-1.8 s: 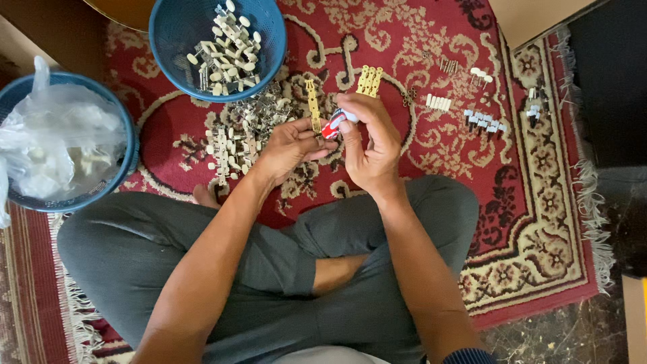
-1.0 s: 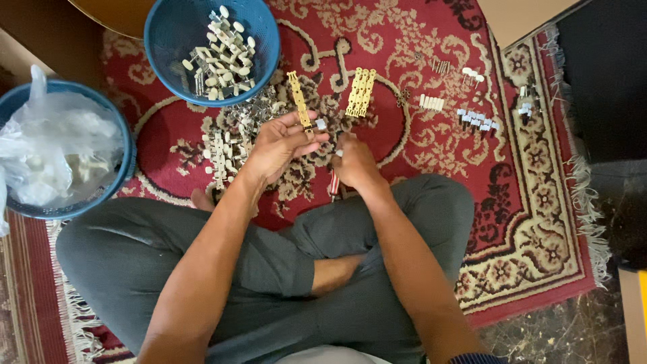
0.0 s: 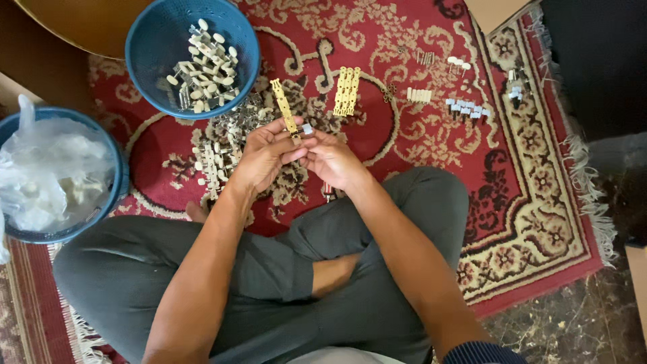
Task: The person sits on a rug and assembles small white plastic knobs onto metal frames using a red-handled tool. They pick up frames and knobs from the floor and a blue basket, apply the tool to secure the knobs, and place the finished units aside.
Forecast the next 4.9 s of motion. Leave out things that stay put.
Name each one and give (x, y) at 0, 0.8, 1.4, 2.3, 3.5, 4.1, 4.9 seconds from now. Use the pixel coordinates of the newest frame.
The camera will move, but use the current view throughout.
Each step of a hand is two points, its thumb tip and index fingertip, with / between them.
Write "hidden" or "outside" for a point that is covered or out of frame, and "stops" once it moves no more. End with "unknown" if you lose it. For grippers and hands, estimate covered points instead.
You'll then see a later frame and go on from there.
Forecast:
cream plastic roller post: hidden (324, 127) (448, 95) (433, 97) stops
right hand: (301, 145)/(301, 136) (330, 125)/(325, 124) (453, 87)/(448, 82) (440, 96)/(432, 93) (311, 139)/(304, 139) (300, 145)/(297, 144) (298, 148)/(300, 140)

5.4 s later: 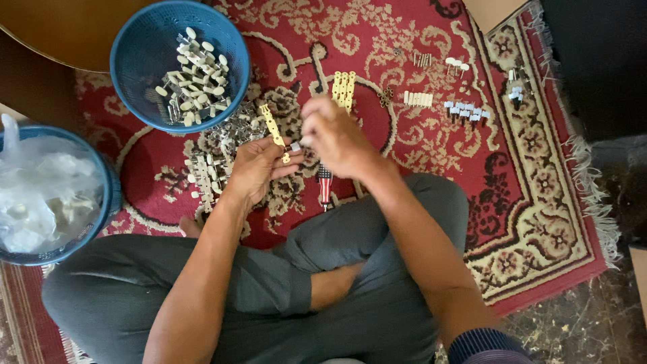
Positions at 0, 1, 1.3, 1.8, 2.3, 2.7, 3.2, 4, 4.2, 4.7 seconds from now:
gold tuner plate: (274, 130) (271, 133) (272, 133) (277, 132) (282, 134) (280, 135) (290, 136) (306, 144) (301, 159) (301, 151)
pearly square tuning knob: (295, 147) (296, 148) (296, 149) (299, 148) (298, 154) (296, 158) (501, 112) (484, 115) stops
left hand: (283, 147)/(293, 142) (280, 148)/(292, 139) (282, 149)/(293, 139) (285, 152)/(295, 141) (284, 154)/(291, 147) (286, 147)/(288, 148) (292, 147)/(297, 144) (289, 149)/(299, 154) (294, 156)/(300, 156) (294, 150)/(295, 168)
right hand: (303, 137)/(311, 137) (392, 106)/(397, 107) (392, 107)/(400, 103) (326, 131)/(324, 129) (299, 154)/(293, 150) (305, 154)/(297, 150) (505, 109)/(496, 103) (422, 119)/(417, 104) (315, 164)/(303, 149) (313, 160)/(310, 157)

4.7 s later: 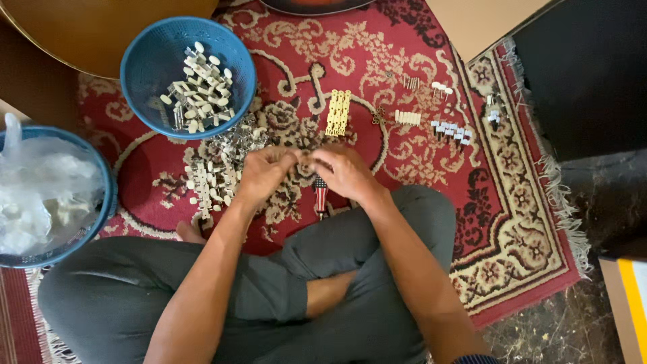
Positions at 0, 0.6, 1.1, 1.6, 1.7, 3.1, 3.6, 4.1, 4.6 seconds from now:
gold tuner plate: (304, 159) (352, 112) stops
silver tuner frame with three white knobs: hidden hidden hidden hidden hidden (275, 176) (296, 161) (289, 150) (276, 151)
left hand: (297, 158)/(296, 176) (282, 149)/(290, 171) (285, 171)/(302, 153) (204, 120)/(225, 148) (181, 121)/(201, 112) (266, 143)/(268, 140) (300, 167)/(297, 146) (295, 158)/(299, 147) (279, 145)/(276, 143)
right hand: (312, 169)/(309, 166) (345, 134)/(346, 136) (345, 132)/(349, 124) (309, 142)/(307, 140) (303, 144)/(298, 136) (288, 176)/(276, 168) (301, 138)/(296, 139) (301, 139)/(295, 133) (311, 135)/(305, 127)

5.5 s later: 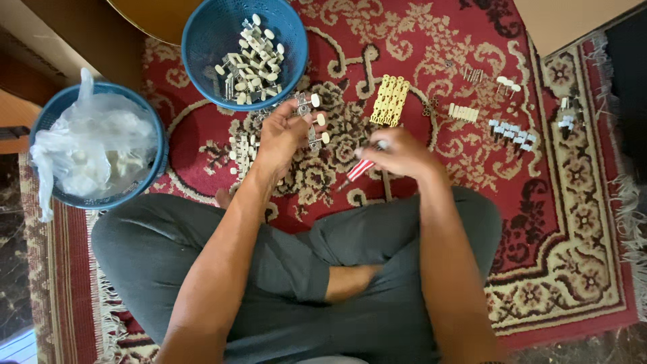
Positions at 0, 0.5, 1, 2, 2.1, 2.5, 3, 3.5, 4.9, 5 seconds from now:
flag-patterned red screwdriver: (362, 166) (370, 127) (349, 122) (331, 132) (330, 133) (327, 144) (323, 141) (342, 138) (348, 141) (345, 132)
silver tuner frame with three white knobs: (311, 120) (306, 120) (308, 122) (312, 121) (312, 120) (312, 127) (312, 135) (324, 144) (330, 149) (330, 150)
left hand: (310, 116)/(303, 104) (305, 113)/(305, 98) (308, 113)/(308, 102) (313, 116)/(316, 102) (314, 116)/(316, 102) (309, 124)/(314, 108) (310, 132)/(312, 117) (325, 140)/(327, 125) (325, 146)/(332, 134) (328, 142)/(335, 130)
right hand: (367, 155)/(369, 151) (373, 128)/(366, 122) (348, 134)/(344, 120) (326, 139)/(331, 127) (328, 136)/(332, 129) (324, 152)/(323, 145) (330, 155)/(327, 135) (342, 135)/(343, 122) (347, 149)/(353, 127) (345, 126)/(352, 118)

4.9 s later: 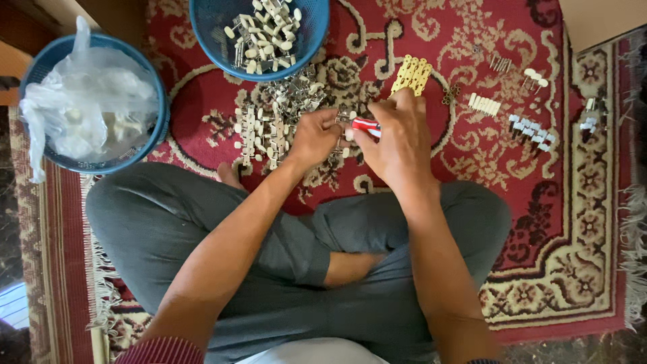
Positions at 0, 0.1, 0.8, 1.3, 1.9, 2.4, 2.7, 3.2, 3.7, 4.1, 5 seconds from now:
flag-patterned red screwdriver: (366, 126) (366, 117) (354, 103) (354, 101) (353, 100) (351, 100) (348, 105) (352, 101) stops
right hand: (363, 134)/(372, 111) (365, 110)/(374, 101) (357, 103)/(365, 73) (359, 98)/(372, 72) (362, 100)/(363, 74) (364, 95)/(366, 72) (344, 109)/(355, 89) (354, 100)/(362, 76) (362, 98)/(364, 73) (350, 105)/(355, 88) (359, 99)/(361, 84)

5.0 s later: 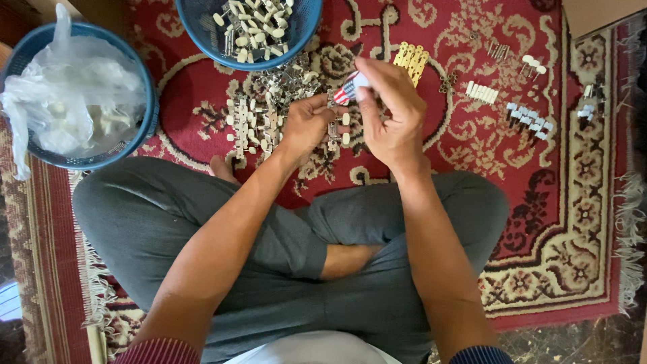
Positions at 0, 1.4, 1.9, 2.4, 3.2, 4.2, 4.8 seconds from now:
left hand: (335, 115)/(345, 107) (328, 97)/(342, 112) (326, 102)/(335, 96) (319, 98)/(331, 101) (324, 99)/(336, 104) (317, 99)/(328, 107) (325, 101)/(338, 103)
right hand: (357, 88)/(358, 72) (356, 85)/(361, 63) (349, 90)/(345, 63) (359, 89)/(352, 64) (363, 89)/(361, 53) (351, 93)/(353, 64) (360, 90)/(363, 58)

